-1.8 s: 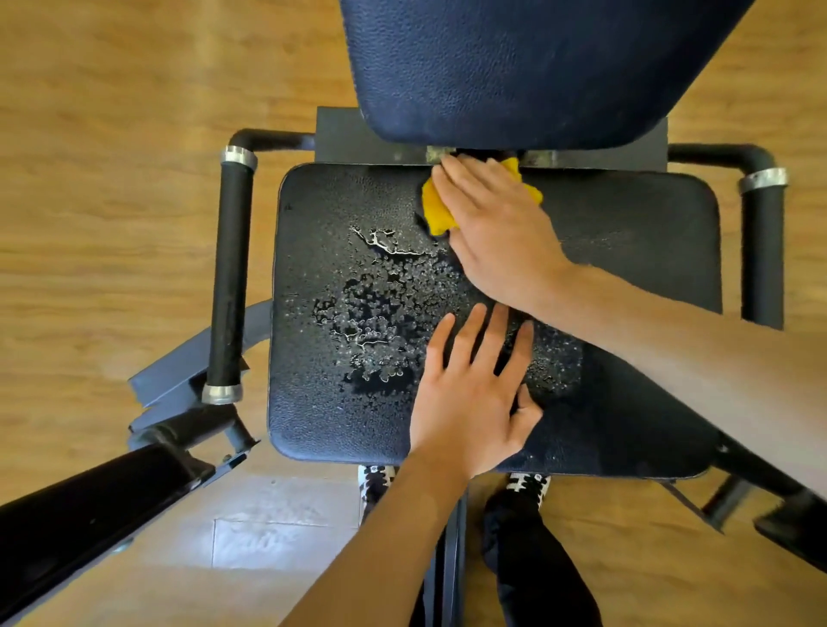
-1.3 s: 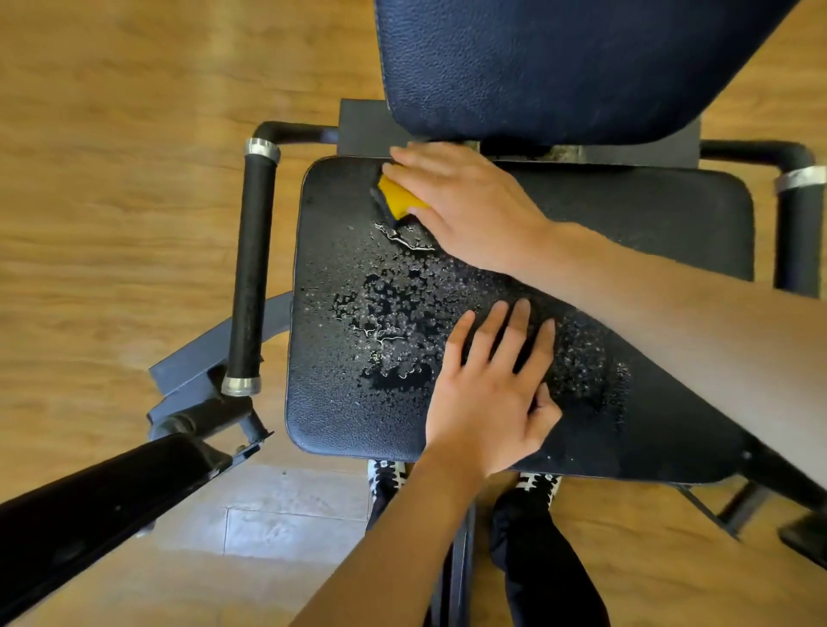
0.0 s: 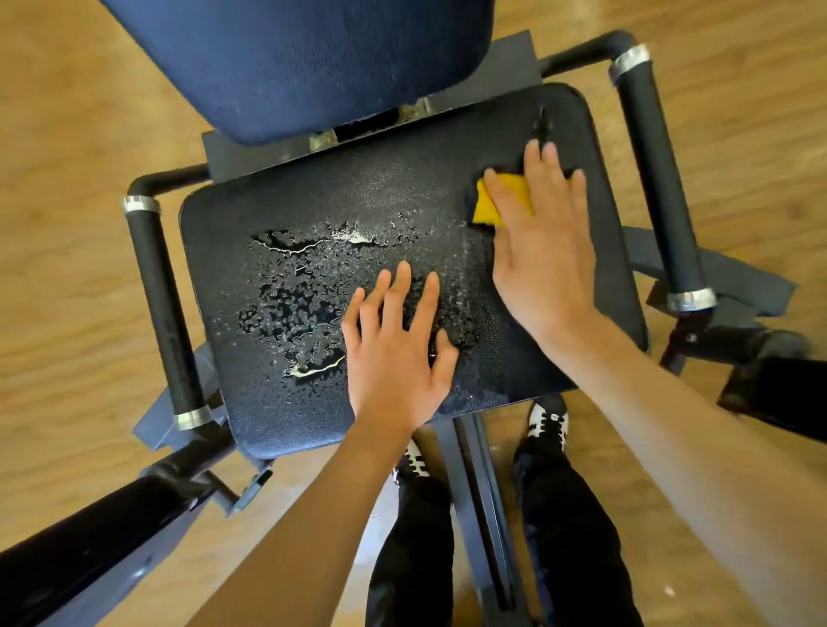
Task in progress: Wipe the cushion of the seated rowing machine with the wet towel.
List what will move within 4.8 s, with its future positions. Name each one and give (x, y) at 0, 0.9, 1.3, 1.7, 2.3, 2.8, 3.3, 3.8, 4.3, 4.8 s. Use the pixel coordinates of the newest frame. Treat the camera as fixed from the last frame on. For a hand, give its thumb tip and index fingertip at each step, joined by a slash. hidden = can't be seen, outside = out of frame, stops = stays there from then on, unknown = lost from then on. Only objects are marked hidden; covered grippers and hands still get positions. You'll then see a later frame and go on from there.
yellow and dark gray towel: (514, 198) (595, 324) (561, 141) (561, 152) (354, 219) (382, 228) (201, 228) (198, 245) (188, 284) (177, 241)
left hand: (434, 326)/(422, 275) (435, 324)/(421, 274) (436, 324)/(422, 275) (356, 364)/(345, 314) (312, 375)/(292, 331) (310, 377)/(292, 333) (310, 376)/(292, 334) (314, 382)/(297, 339) stops
right hand: (511, 224)/(502, 166) (584, 357)/(583, 292) (532, 154)/(554, 95) (542, 166)/(550, 112) (335, 239)/(319, 191) (390, 253)/(355, 221) (195, 253)/(175, 233) (211, 259)/(186, 269) (195, 301)/(206, 305) (183, 249)/(188, 249)

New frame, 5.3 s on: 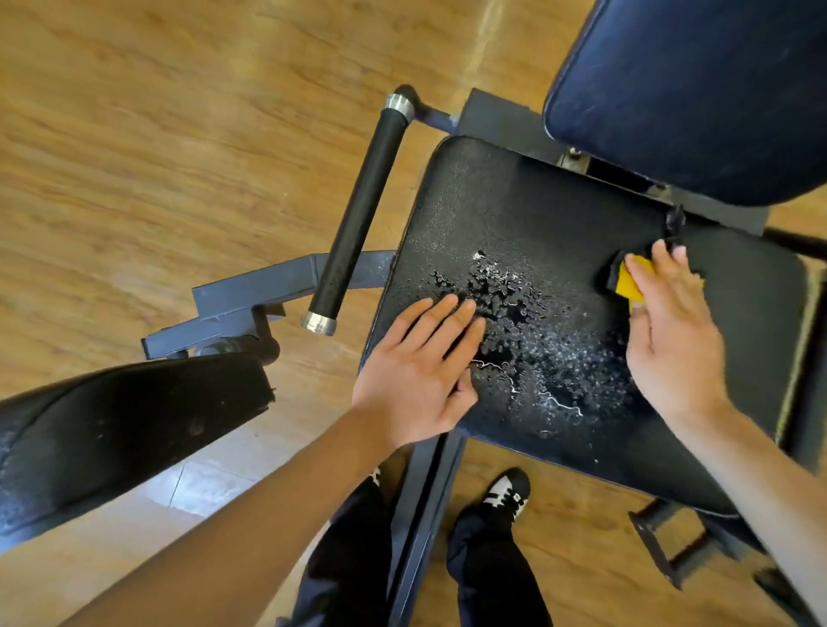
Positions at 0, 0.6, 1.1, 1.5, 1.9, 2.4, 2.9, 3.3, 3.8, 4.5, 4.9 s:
yellow and dark gray towel: (649, 281) (667, 451) (599, 440) (726, 448) (545, 410) (606, 374) (616, 385) (615, 367) (581, 385) (625, 343) (468, 327)
left hand: (459, 360)/(468, 315) (462, 359)/(470, 312) (462, 362)/(467, 315) (464, 361)/(466, 312) (463, 360)/(469, 314) (460, 361)/(466, 317) (654, 424)/(662, 359) (631, 400)/(629, 347) (577, 417)/(600, 376) (618, 372)/(647, 333) (473, 349)/(486, 307)
right hand: (645, 306)/(638, 258) (651, 468)/(652, 419) (578, 455)/(591, 402) (711, 467)/(726, 423) (557, 432)/(541, 384) (581, 379)/(603, 339) (706, 396)/(732, 363) (709, 395)/(733, 363) (713, 398)/(734, 363) (712, 400)/(735, 363) (712, 405)/(733, 365)

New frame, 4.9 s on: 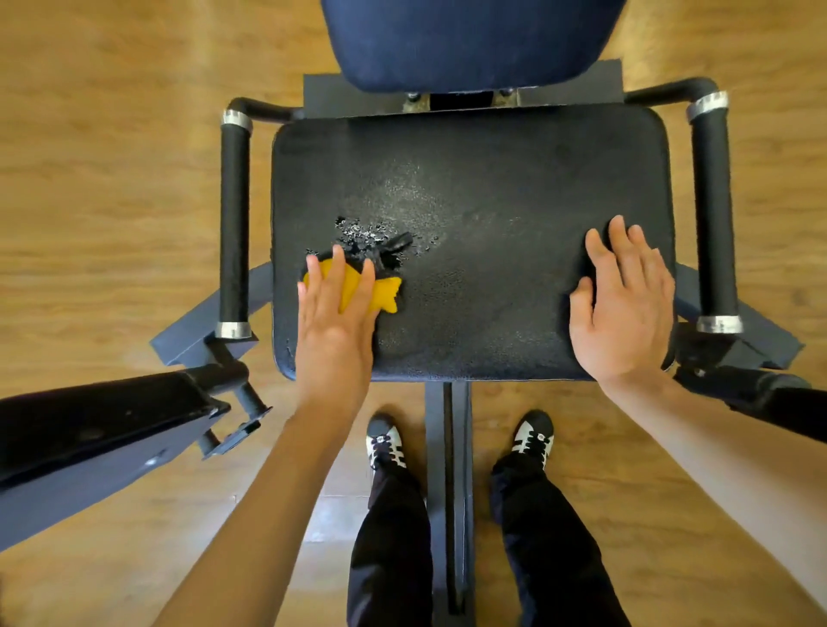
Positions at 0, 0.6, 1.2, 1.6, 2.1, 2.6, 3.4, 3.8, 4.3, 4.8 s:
yellow and dark gray towel: (351, 286) (346, 230) (553, 218) (339, 260) (380, 148) (337, 239) (338, 290) (305, 171) (306, 253) (291, 294)
left hand: (364, 303)/(361, 263) (343, 255)/(345, 207) (542, 245)/(570, 198) (342, 284)/(349, 241) (391, 169)/(388, 131) (348, 254)/(345, 212) (346, 309)/(346, 268) (317, 188)/(310, 152) (316, 271)/(313, 233) (299, 306)/(292, 272)
right hand: (595, 274)/(606, 231) (595, 274)/(605, 231) (594, 276)/(602, 240) (593, 275)/(604, 232) (593, 276)/(605, 231) (593, 278)/(603, 232) (394, 255)/(395, 208) stops

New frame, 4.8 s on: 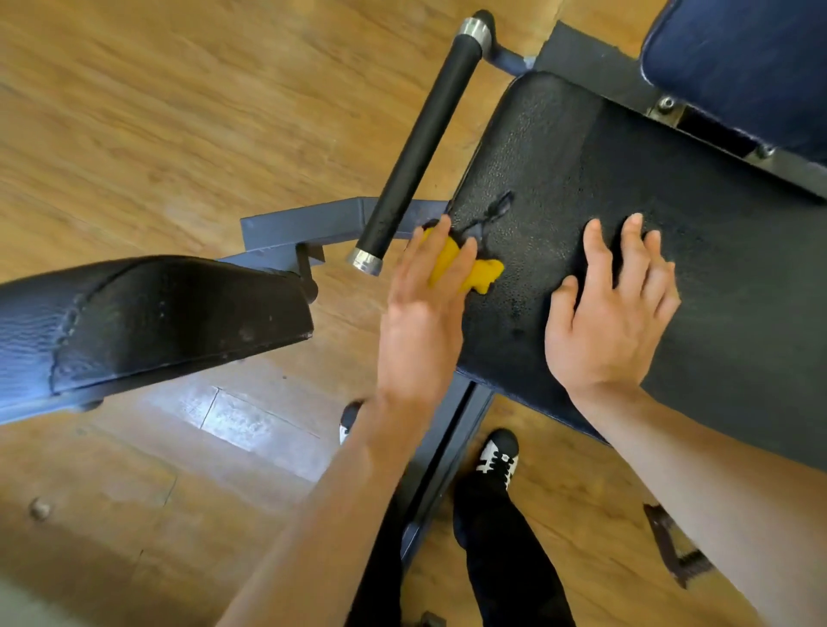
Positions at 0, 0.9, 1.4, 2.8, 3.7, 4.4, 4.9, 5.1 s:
yellow and dark gray towel: (455, 262) (455, 258) (525, 236) (488, 363) (503, 402) (454, 378) (445, 377) (411, 363)
left hand: (457, 279)/(468, 240) (454, 278)/(458, 239) (516, 265)/(538, 227) (489, 334)/(523, 261) (463, 310)/(511, 299) (453, 308)/(509, 311) (459, 317)/(502, 308) (452, 309)/(501, 310)
right hand: (579, 279)/(605, 226) (579, 280)/(605, 229) (580, 278)/(605, 227) (466, 369)/(493, 326) (529, 414)/(507, 392) (468, 385)/(451, 367) (469, 388)/(448, 368) (438, 375)/(415, 354)

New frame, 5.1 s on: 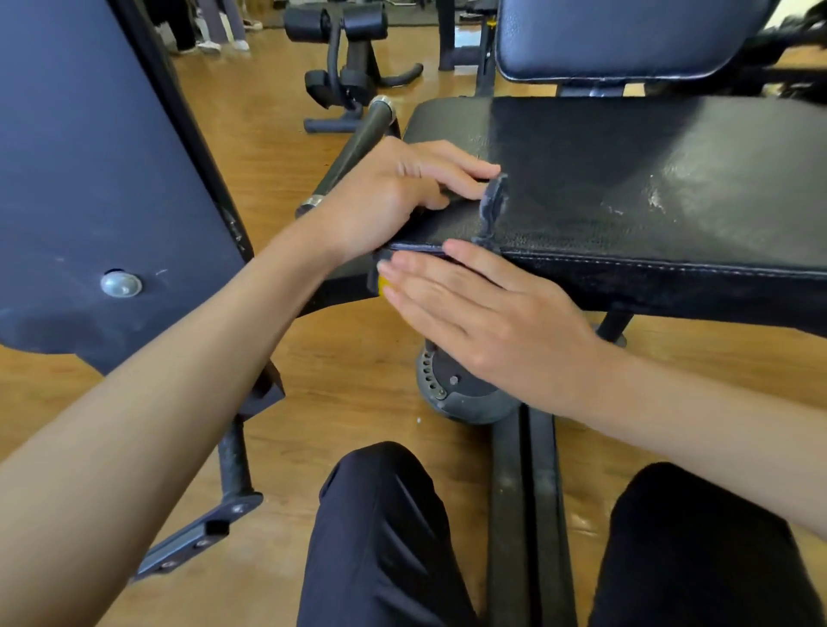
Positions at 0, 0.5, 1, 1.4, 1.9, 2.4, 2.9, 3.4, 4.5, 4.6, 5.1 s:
yellow and dark gray towel: (403, 284) (579, 260) outside outside outside (703, 287) (597, 267) (627, 258) outside (638, 158) (735, 121)
left hand: (431, 205)/(485, 191) (512, 202)/(498, 202) (564, 255)/(561, 197) (555, 252)/(561, 195) (551, 255)/(558, 197) (558, 250)/(558, 195) (555, 207)/(561, 193) (539, 178)/(579, 189) (526, 206)/(496, 180) (522, 203)/(491, 175) (522, 203)/(480, 168)
right hand: (446, 293)/(404, 261) (524, 266)/(552, 220) outside outside (826, 278)/outside (683, 303)/(699, 262) (590, 278)/(579, 247) (619, 270)/(618, 236) outside (657, 175)/(638, 157) (729, 139)/(734, 114)

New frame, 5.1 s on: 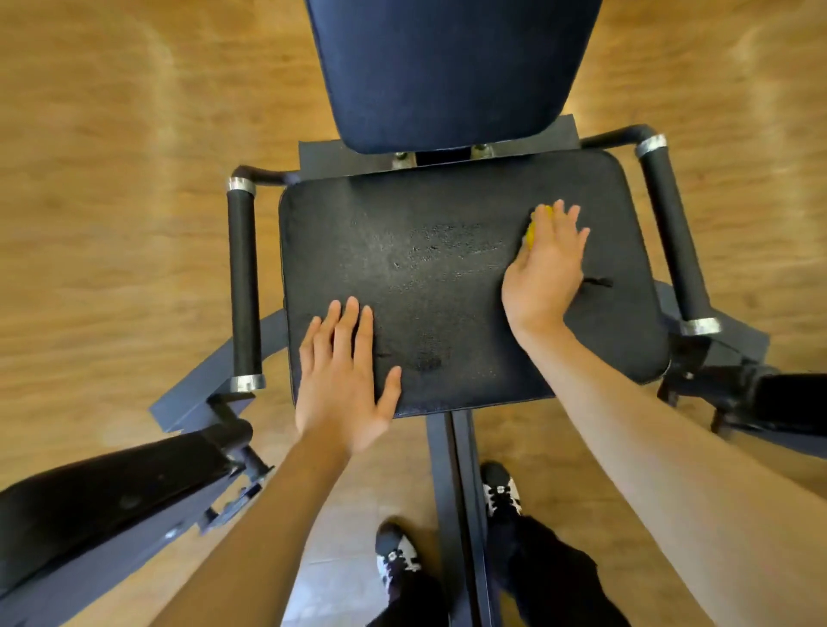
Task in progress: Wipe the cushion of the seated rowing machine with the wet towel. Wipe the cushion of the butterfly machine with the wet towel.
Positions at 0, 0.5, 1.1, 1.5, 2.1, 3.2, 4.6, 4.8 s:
yellow and dark gray towel: (540, 226) (464, 375) (486, 512) outside outside outside outside outside
left hand: (390, 361)/(355, 309) (390, 363)/(355, 311) outside outside outside outside outside outside
right hand: (534, 248)/(542, 213) (491, 400)/(452, 375) (452, 532)/(471, 509) outside outside outside outside outside

